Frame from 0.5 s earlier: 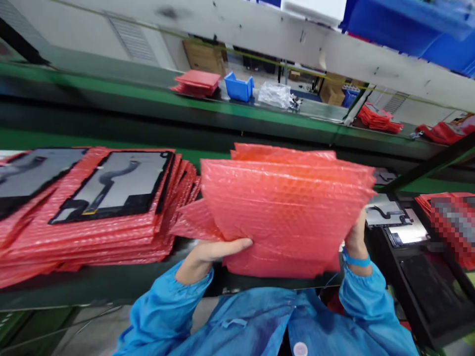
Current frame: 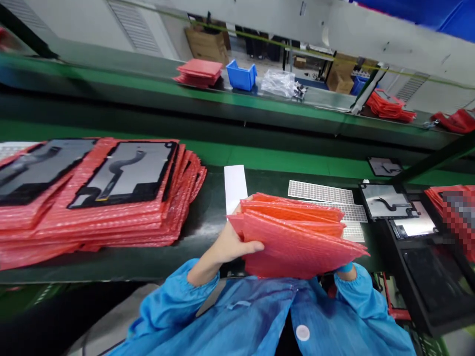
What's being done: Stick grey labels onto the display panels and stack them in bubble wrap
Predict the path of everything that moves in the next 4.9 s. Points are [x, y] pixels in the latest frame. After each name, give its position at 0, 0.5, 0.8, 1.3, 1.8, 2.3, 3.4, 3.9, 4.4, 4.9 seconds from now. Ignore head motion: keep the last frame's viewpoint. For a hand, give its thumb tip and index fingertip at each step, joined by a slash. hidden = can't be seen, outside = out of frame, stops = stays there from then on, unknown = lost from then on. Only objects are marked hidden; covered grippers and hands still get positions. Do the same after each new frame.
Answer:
stack of red bubble wrap bags: [279, 219] [275, 234] [275, 198] [266, 218] [271, 194] stops
display panel with flex cable: [388, 202] [388, 202] [388, 202] [388, 203] [349, 179] hidden [274, 198] stops
black tweezers: hidden hidden [320, 198] [336, 206] [351, 214] [330, 224] [321, 196] [321, 192] [310, 189] [310, 189]

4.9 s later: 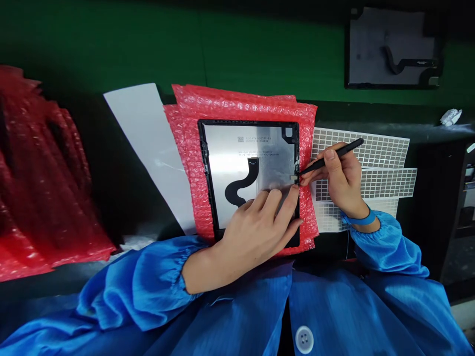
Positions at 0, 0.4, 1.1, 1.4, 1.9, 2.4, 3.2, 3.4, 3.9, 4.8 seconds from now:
black tweezers: [332, 157] [332, 156] [352, 197] [356, 196] [377, 195] [344, 203] [352, 190] [288, 170] [233, 149] [250, 149]
left hand: [297, 215]/[294, 187] [299, 214]/[294, 178] [308, 253]/[318, 226] [297, 236]/[308, 222] [299, 234]/[310, 221] [300, 236]/[311, 221] [309, 267]/[307, 239] [259, 227]/[264, 202] [251, 214]/[258, 196] [245, 220]/[239, 204]
right hand: [327, 149]/[320, 157] [326, 149]/[319, 158] [350, 196]/[344, 194] [352, 195]/[346, 192] [375, 190]/[367, 189] [334, 203]/[331, 200] [350, 183]/[340, 187] [271, 163]/[283, 168] [205, 136]/[232, 152] [232, 135]/[249, 149]

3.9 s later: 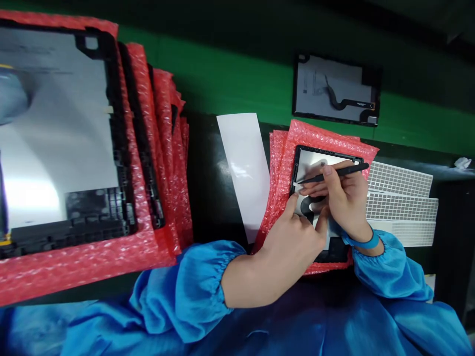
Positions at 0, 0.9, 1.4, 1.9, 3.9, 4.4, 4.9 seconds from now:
display panel with flex cable: [325, 203] [325, 203] [325, 203] [262, 185] outside outside hidden
display panel with flex cable: [337, 90] [337, 90] [337, 90] [337, 90] outside [300, 192] [320, 194]
black tweezers: [334, 173] [347, 175] [367, 189] [432, 206] [457, 191] [423, 190] [393, 193]
single red bubble wrap bag: hidden hidden [330, 210] [121, 95] outside outside hidden
left hand: [313, 225]/[318, 209] [323, 228]/[311, 215] [282, 201]/[282, 207] unknown
right hand: [323, 164]/[321, 174] [344, 165]/[336, 173] [366, 182]/[356, 184] [435, 197]/[420, 198] outside/[447, 180] [433, 185]/[407, 184] [393, 189]/[380, 189]

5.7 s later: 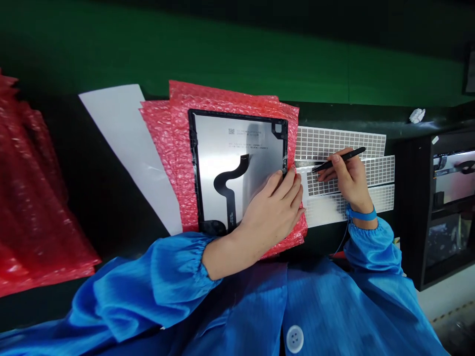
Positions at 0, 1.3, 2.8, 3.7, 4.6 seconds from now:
black tweezers: [338, 159] [315, 151] [343, 197] [333, 199] [252, 138]
left hand: [304, 208]/[305, 188] [284, 199]/[279, 179] [306, 253]/[310, 224] [296, 235]/[307, 222] [213, 198]/[199, 171]
right hand: [334, 153]/[331, 159] [313, 140]/[308, 152] [334, 198]/[332, 195] [322, 201]/[321, 199] [230, 120]/[248, 139]

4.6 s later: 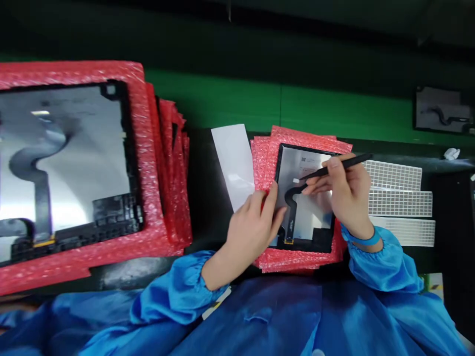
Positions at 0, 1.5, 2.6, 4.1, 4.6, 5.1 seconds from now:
display panel with flex cable: [307, 198] [307, 198] outside [80, 186] hidden hidden
display panel with flex cable: [444, 109] [444, 109] [444, 109] hidden [304, 191] [304, 191]
black tweezers: [336, 167] [344, 182] [406, 191] [444, 194] [378, 189] [375, 188]
single red bubble wrap bag: [307, 198] [306, 203] [15, 161] [103, 159] [103, 159] hidden
left hand: [282, 206]/[275, 185] [266, 199]/[263, 201] outside unknown
right hand: [331, 157]/[327, 166] [339, 172]/[332, 179] [410, 187]/[395, 182] [469, 190]/[433, 188] [374, 185]/[368, 187] [372, 185]/[367, 187]

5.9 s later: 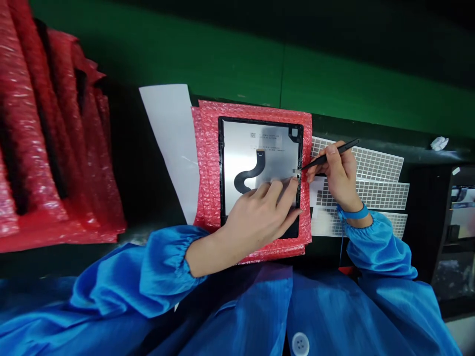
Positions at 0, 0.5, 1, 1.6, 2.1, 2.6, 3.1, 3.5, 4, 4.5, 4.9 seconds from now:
black tweezers: [330, 155] [328, 155] [328, 155] [362, 203] [342, 217] [341, 220] [341, 217] [341, 216] [339, 215] [345, 199] [247, 140]
left hand: [295, 205]/[293, 179] [294, 203]/[293, 177] [295, 203]/[295, 174] [302, 215]/[302, 188] [306, 264]/[310, 230] [303, 264]/[308, 232] [302, 268]/[308, 235] [301, 269]/[308, 235] [300, 268]/[307, 235] [295, 281]/[295, 245] [260, 226]/[257, 186]
right hand: [330, 143]/[323, 155] [326, 145]/[320, 156] [326, 144]/[318, 156] [358, 197]/[353, 200] [334, 215]/[331, 214] [333, 218]/[331, 216] [334, 215]/[333, 215] [337, 212]/[336, 216] [336, 211]/[335, 215] [341, 191]/[336, 198] [227, 128]/[244, 141]

